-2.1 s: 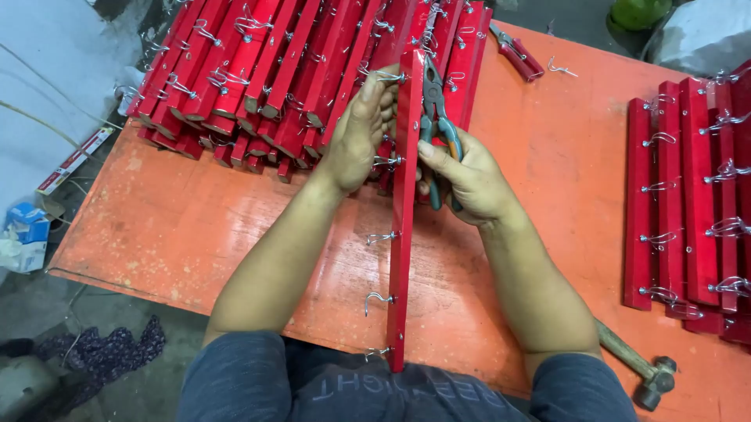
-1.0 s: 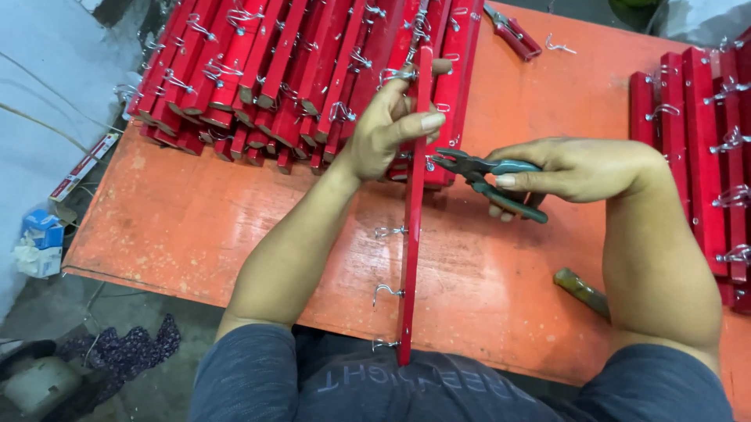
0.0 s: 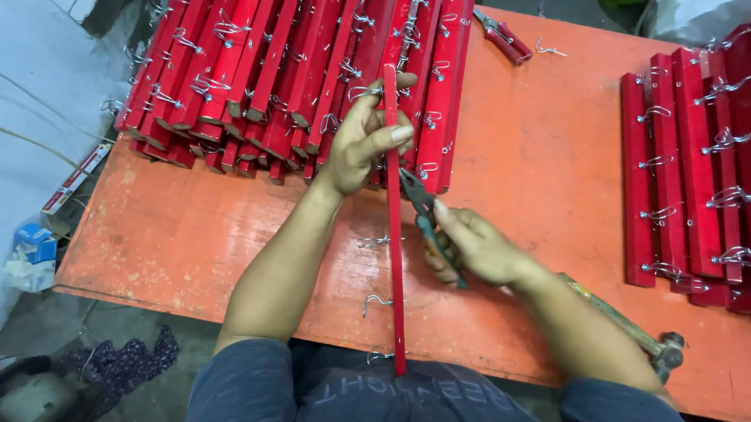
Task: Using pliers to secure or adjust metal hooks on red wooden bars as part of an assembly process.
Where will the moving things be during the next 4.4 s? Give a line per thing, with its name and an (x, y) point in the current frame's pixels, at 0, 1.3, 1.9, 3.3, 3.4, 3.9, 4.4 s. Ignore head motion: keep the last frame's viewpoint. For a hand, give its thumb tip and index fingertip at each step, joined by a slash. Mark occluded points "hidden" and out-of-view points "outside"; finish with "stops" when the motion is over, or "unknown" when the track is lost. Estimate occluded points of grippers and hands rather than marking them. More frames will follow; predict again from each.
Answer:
pliers with teal and orange handles: (428, 223) (450, 123) (503, 88) (445, 125) (443, 126) (437, 133) (425, 139)
red wooden bar with metal hooks: (394, 220) (417, 141) (462, 115) (420, 103) (422, 105) (420, 105) (404, 116)
left hand: (405, 131)/(413, 81) (354, 59)/(397, 33) (431, 146)/(435, 127) (384, 57)/(443, 83) (390, 63)/(443, 76) (358, 82)/(416, 53) (421, 105)/(422, 84)
right hand: (437, 205)/(440, 256) (418, 164)/(432, 149) (466, 113)/(479, 103) (418, 169)/(429, 138) (414, 167)/(421, 138) (408, 176)/(413, 150) (398, 179)/(401, 160)

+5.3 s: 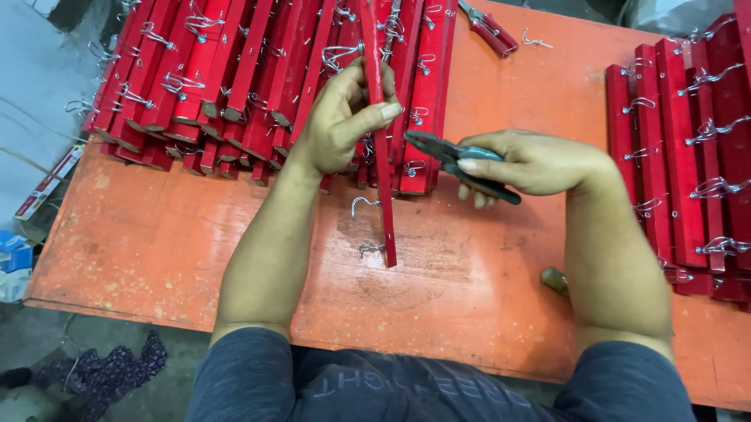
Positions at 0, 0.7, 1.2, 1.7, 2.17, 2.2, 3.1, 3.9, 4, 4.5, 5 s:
pliers with teal and orange handles: (460, 159) (453, 150) (443, 164) (422, 190) (448, 187) (450, 179) (449, 82) (522, 90) (525, 90) (530, 75) (458, 85)
red wooden bar with metal hooks: (379, 123) (388, 120) (383, 122) (390, 126) (384, 123) (383, 119) (418, 115) (489, 64) (498, 61) (466, 78) (417, 110)
left hand: (393, 107)/(393, 91) (406, 108)/(406, 90) (400, 100)/(399, 86) (408, 97)/(402, 90) (399, 74)/(403, 82) (398, 71)/(402, 81) (370, 26)/(379, 37) (392, 55)/(375, 61) (396, 53)/(369, 69) (432, 192)/(448, 206) (338, 46)/(350, 46)
right hand: (462, 166)/(461, 189) (462, 156)/(461, 173) (442, 139)/(470, 200) (425, 169)/(428, 218) (453, 183)/(434, 202) (457, 181)/(436, 200) (446, 116)/(433, 111) (509, 88)/(500, 75) (520, 82)/(509, 71) outside/(532, 5) (420, 102)/(429, 103)

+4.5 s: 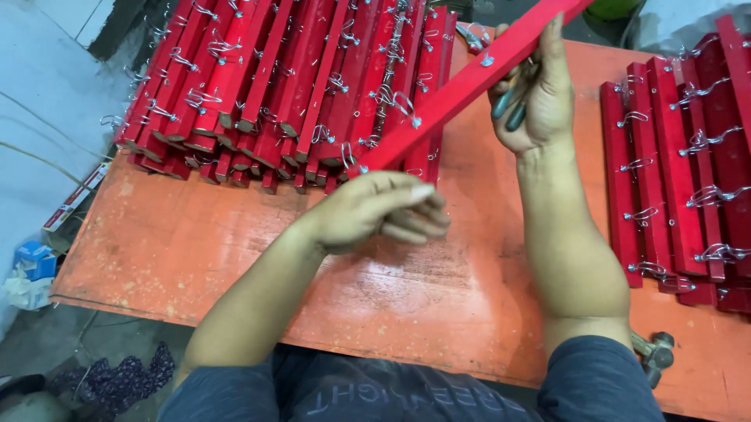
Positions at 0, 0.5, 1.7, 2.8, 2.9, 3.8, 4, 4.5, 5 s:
pliers with teal and orange handles: (518, 88) (451, 97) (413, 98) (408, 108) (408, 107) (425, 96) (424, 95) (424, 89) (408, 94)
red wooden bar with metal hooks: (460, 91) (414, 120) (378, 101) (378, 105) (376, 104) (334, 104) (336, 96) stops
left hand: (426, 192)/(443, 207) (341, 62)/(353, 63) (338, 74)/(351, 88) (325, 58)/(379, 53) (322, 57)/(378, 56) (353, 103)/(346, 55) (362, 96)/(351, 55) (368, 110)/(354, 62) (362, 105)/(347, 58)
right hand: (557, 20)/(516, 27) (416, 112)/(426, 114) (372, 131)/(378, 107) (368, 138)/(401, 130) (367, 137)/(393, 126) (431, 119)/(444, 134) (430, 106)/(446, 126) (435, 101)/(450, 114) (404, 90)/(450, 120)

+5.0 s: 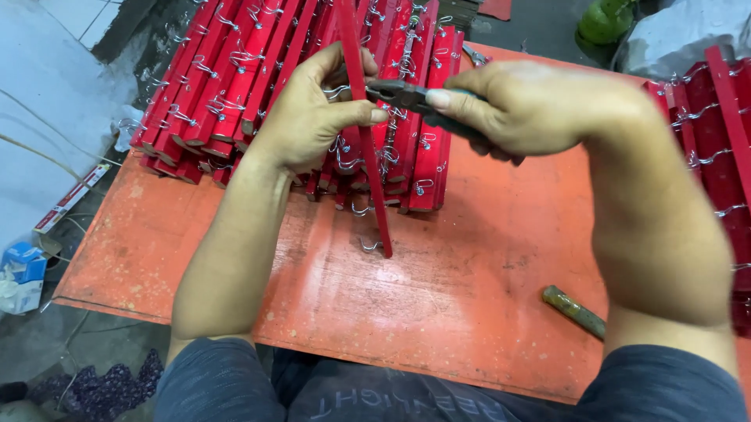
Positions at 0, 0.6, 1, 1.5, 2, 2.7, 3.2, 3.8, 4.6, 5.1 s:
pliers with teal and orange handles: (432, 108) (396, 136) (417, 117) (420, 124) (416, 123) (416, 124) (414, 125) outside outside (471, 4)
red wooden bar with metal hooks: (361, 108) (356, 110) (381, 106) (401, 96) (394, 94) (395, 95) (390, 96) (395, 97) (386, 99) (375, 100)
left hand: (386, 117)/(373, 72) (377, 103)/(366, 58) (403, 91)/(398, 54) outside outside outside outside outside outside outside
right hand: (429, 105)/(469, 134) (398, 131)/(401, 169) (405, 143)/(397, 128) (390, 166)/(401, 142) (386, 161)/(389, 126) (386, 167)/(390, 137) (385, 169)/(388, 139) outside outside outside/(450, 0)

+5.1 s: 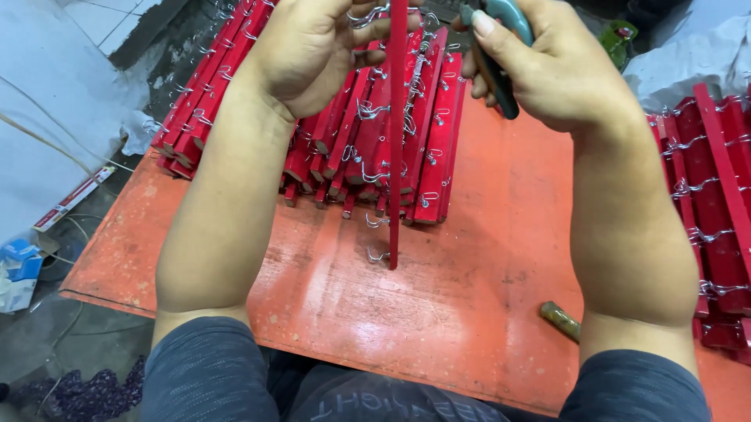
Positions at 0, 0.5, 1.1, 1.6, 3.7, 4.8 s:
pliers with teal and orange handles: (487, 33) (480, 29) (466, 27) (463, 28) (459, 30) (426, 162)
red wooden bar with metal hooks: (397, 111) (414, 115) (409, 114) (413, 113) (373, 114) (363, 120)
left hand: outside outside outside/(338, 2) (365, 1)/(358, 9) (392, 35)/(374, 16) (340, 41)/outside
right hand: (480, 18)/(468, 29) (445, 5)/(457, 22) (437, 2)/(441, 21) (442, 12)/(441, 28) outside/(497, 50) (404, 212)/(428, 189)

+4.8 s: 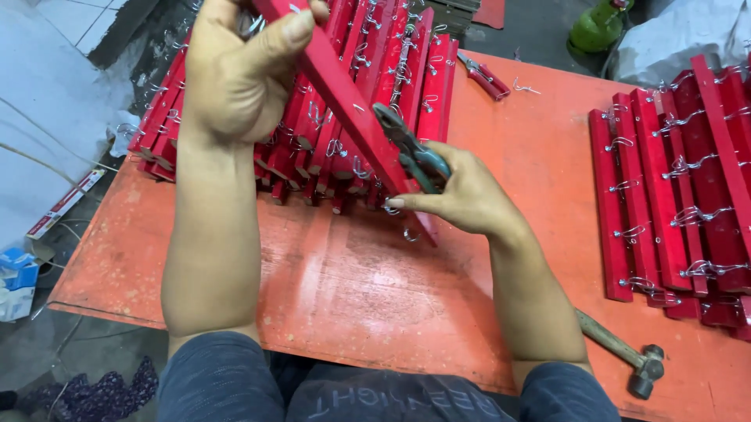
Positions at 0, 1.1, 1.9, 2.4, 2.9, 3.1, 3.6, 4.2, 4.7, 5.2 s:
pliers with teal and orange handles: (411, 150) (450, 57) (412, 66) (417, 75) (491, 112) (541, 137) outside outside outside outside
red wooden bar with metal hooks: (350, 108) (398, 96) (386, 77) (388, 86) (378, 86) stops
red wooden bar with metal hooks: (723, 147) (723, 147) (723, 147) (723, 147) (723, 147) (723, 147) (723, 147) (723, 147) outside outside
left hand: (307, 25)/outside (355, 152)/(339, 148) (383, 152)/(363, 151) (387, 154)/(367, 146) (419, 145)/(401, 135) (468, 157)/(455, 141) (635, 196)/(623, 190) (739, 187)/(726, 181) outside outside
right hand: (391, 203)/(414, 177) (436, 80)/(447, 55) (394, 64)/(400, 70) (397, 82)/(407, 77) (472, 128)/(475, 125) (524, 153)/(526, 150) outside outside outside outside

